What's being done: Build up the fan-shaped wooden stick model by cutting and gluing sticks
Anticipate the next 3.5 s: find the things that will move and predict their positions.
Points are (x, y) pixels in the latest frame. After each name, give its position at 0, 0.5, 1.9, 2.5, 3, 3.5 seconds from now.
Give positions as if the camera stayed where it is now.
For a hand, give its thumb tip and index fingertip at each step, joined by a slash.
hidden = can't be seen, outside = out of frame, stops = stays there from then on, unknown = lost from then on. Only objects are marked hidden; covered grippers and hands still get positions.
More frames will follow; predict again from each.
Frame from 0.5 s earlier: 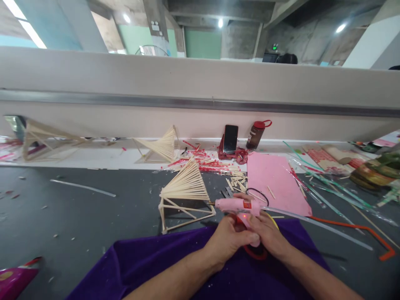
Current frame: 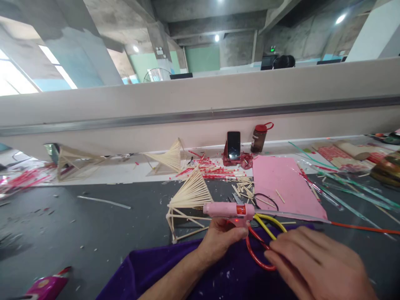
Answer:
pink hot glue gun: (234, 212) (238, 218) (244, 218) (238, 210) (260, 228) (257, 208)
left hand: (249, 233)/(247, 231) (252, 243)/(249, 241) (255, 248)/(253, 245) (252, 239)/(249, 240) (269, 260)/(268, 252) (165, 261)/(176, 249)
right hand: (270, 258)/(268, 251) (272, 228)/(267, 225) (268, 226)/(268, 236) unknown

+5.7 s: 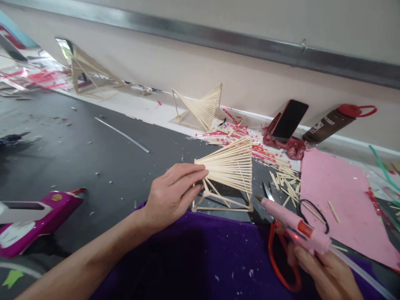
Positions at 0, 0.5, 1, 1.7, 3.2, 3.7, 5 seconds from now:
pink hot glue gun: (300, 230) hidden hidden (260, 174) (252, 181) (288, 186) (337, 200)
left hand: (199, 186)/(210, 176) (198, 185)/(210, 177) (197, 188)/(212, 184) (198, 189)/(207, 186) (199, 191)/(210, 188) (195, 188)/(209, 187) (198, 185)/(211, 184)

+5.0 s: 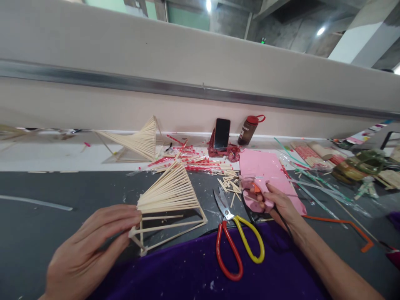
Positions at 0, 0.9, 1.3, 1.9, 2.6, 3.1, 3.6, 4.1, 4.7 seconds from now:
thin wooden stick: (162, 217) (162, 217) (162, 217) (162, 217) (157, 227) (176, 237) (200, 250) (173, 243) (150, 211)
left hand: (129, 230)/(142, 224) (127, 231)/(140, 221) (127, 231)/(140, 222) (131, 233)/(141, 227) (131, 236)/(139, 231) (129, 239)/(137, 228) (133, 234)/(141, 224) (130, 235)/(137, 223) (133, 231)/(128, 215)
right hand: (263, 194)/(260, 189) (271, 200)/(259, 186) (270, 196)/(258, 185) (272, 184)/(271, 180) (169, 224)/(169, 226) (150, 222)/(152, 226) (219, 255)/(203, 253) (193, 248)/(173, 253) (165, 219)/(150, 222)

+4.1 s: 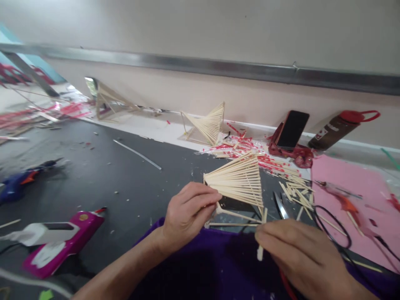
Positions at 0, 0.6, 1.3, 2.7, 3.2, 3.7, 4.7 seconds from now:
thin wooden stick: (262, 233) (230, 191) (231, 189) (231, 191) (228, 199) (240, 202) (238, 200)
left hand: (212, 204)/(222, 197) (211, 201)/(211, 186) (209, 198)/(214, 191) (206, 202)/(213, 197) stops
right hand: (276, 247)/(257, 242) (239, 202)/(224, 199) (238, 202)/(219, 197) (228, 203)/(216, 199) (231, 200)/(224, 193) (272, 208)/(262, 203) (267, 211)/(264, 218)

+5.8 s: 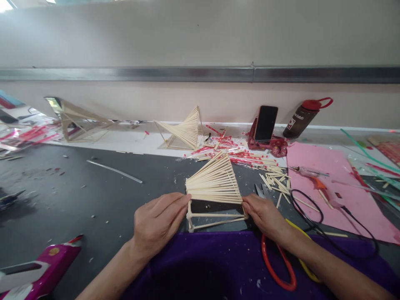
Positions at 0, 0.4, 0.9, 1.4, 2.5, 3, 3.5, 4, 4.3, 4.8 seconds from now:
right hand: (244, 203)/(242, 211) (243, 203)/(240, 211) (244, 203)/(241, 211) (245, 203)/(248, 217) (240, 204)/(242, 214) (240, 206)/(244, 218) (240, 205)/(243, 216) (240, 206)/(246, 218) (240, 205)/(246, 218) (240, 205)/(244, 216)

